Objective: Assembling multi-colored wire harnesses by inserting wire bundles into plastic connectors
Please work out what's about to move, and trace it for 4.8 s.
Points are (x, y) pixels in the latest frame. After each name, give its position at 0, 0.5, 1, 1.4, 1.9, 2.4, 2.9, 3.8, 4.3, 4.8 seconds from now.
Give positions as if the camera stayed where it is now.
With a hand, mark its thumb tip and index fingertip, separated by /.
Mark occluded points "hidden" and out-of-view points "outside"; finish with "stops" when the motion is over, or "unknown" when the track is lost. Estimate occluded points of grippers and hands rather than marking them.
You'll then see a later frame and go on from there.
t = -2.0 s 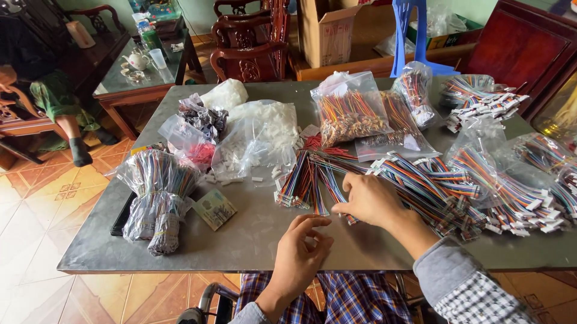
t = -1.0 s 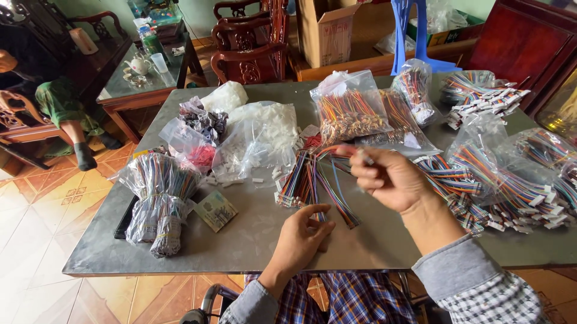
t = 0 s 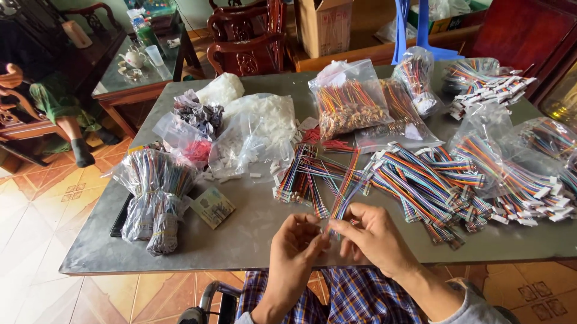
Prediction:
multi-colored ribbon wire bundle: (344, 195) (348, 207) (324, 201) (337, 208) (340, 210) (343, 218) (346, 219) (342, 268) (342, 230) (361, 247)
small white plastic connector: (255, 175) (255, 175) (255, 175) (255, 175) (255, 175) (255, 175) (255, 175) (255, 175) (255, 175) (272, 187)
left hand: (326, 233)/(319, 225) (330, 242)/(331, 242) (326, 235)/(326, 244) (327, 238)/(328, 245) (332, 244)/(332, 252) (336, 254)/(332, 259) (335, 262)/(332, 268) (336, 226)/(332, 232) (325, 219)/(320, 231) (256, 178)/(259, 173)
right hand: (329, 223)/(339, 234) (335, 223)/(348, 242) (324, 236)/(325, 239) (332, 236)/(327, 237) (326, 240)/(323, 236) (328, 233)/(332, 233) (333, 226)/(332, 223) (329, 240)/(326, 244) (329, 231)/(332, 243) (336, 222)/(335, 231)

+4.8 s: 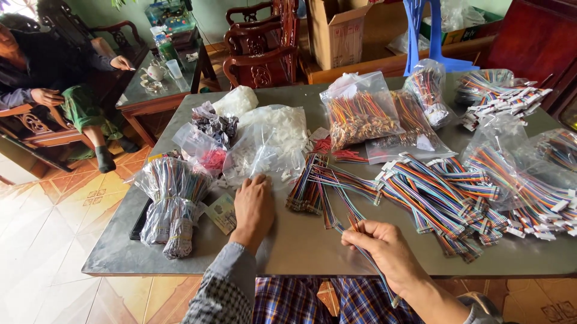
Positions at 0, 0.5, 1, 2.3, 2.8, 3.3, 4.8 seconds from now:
multi-colored ribbon wire bundle: (371, 259) (374, 258) (350, 236) (350, 243) (349, 242) (345, 240) (346, 237)
small white plastic connector: (282, 198) (301, 213) (323, 231) (330, 237) stops
left hand: (267, 188)/(270, 183) (312, 216)/(317, 212) (321, 231)/(327, 223) (325, 234)/(331, 226) (321, 231)/(322, 227) (330, 237)/(333, 241) (325, 233)/(331, 221)
right hand: (345, 234)/(344, 242) (348, 233)/(346, 239) (345, 238)/(341, 242) (341, 245)/(346, 258) (340, 243)/(343, 255) (339, 244)/(340, 255) (342, 241)/(338, 245)

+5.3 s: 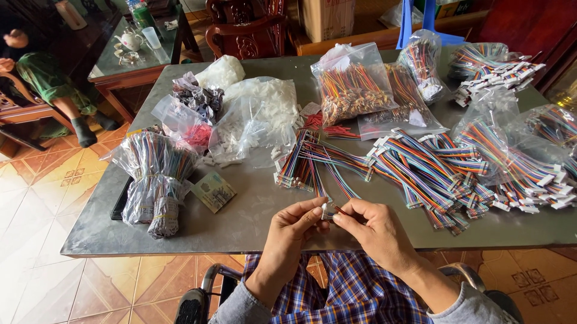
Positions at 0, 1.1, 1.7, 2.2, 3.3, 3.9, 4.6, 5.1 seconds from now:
left hand: (320, 211)/(327, 199) (325, 212)/(327, 214) (325, 210)/(327, 216) (321, 210)/(326, 209) (322, 210)/(329, 198) (323, 217)/(330, 205) (328, 221)/(333, 208) (325, 217)/(330, 206)
right hand: (336, 217)/(341, 228) (332, 219)/(334, 229) (334, 218)/(331, 226) (341, 211)/(340, 222) (337, 218)/(337, 224) (340, 220)/(346, 230) (344, 219)/(356, 232) (337, 219)/(344, 234)

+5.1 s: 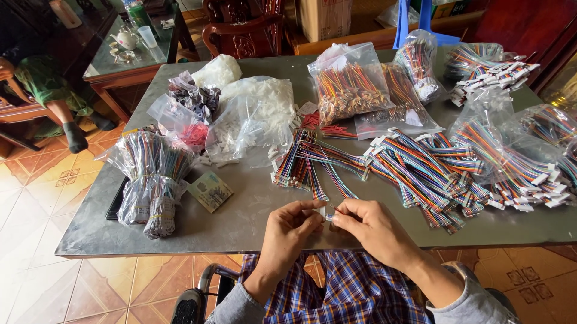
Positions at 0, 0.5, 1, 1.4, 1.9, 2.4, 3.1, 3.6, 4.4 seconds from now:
multi-colored ribbon wire bundle: (339, 215) (339, 215) (338, 215) (338, 215) (332, 223) (349, 239) (324, 193) (354, 220) (354, 249)
small white plastic connector: (324, 213) (323, 214) (324, 214) (324, 213) (325, 208) (325, 205) (314, 152) (348, 174) (329, 214)
left hand: (321, 215)/(326, 205) (321, 216)/(326, 206) (322, 216)/(327, 207) (321, 214)/(326, 206) (322, 207)/(324, 218) (320, 207)/(321, 222) (339, 233)/(336, 248) (363, 263)/(361, 270) (324, 210)/(325, 216)
right hand: (333, 217)/(340, 232) (333, 217)/(333, 228) (330, 218)/(333, 230) (329, 217)/(332, 229) (329, 214)/(332, 226) (327, 217)/(321, 223) (328, 228)/(327, 228) (362, 191)/(360, 190) (332, 217)/(336, 228)

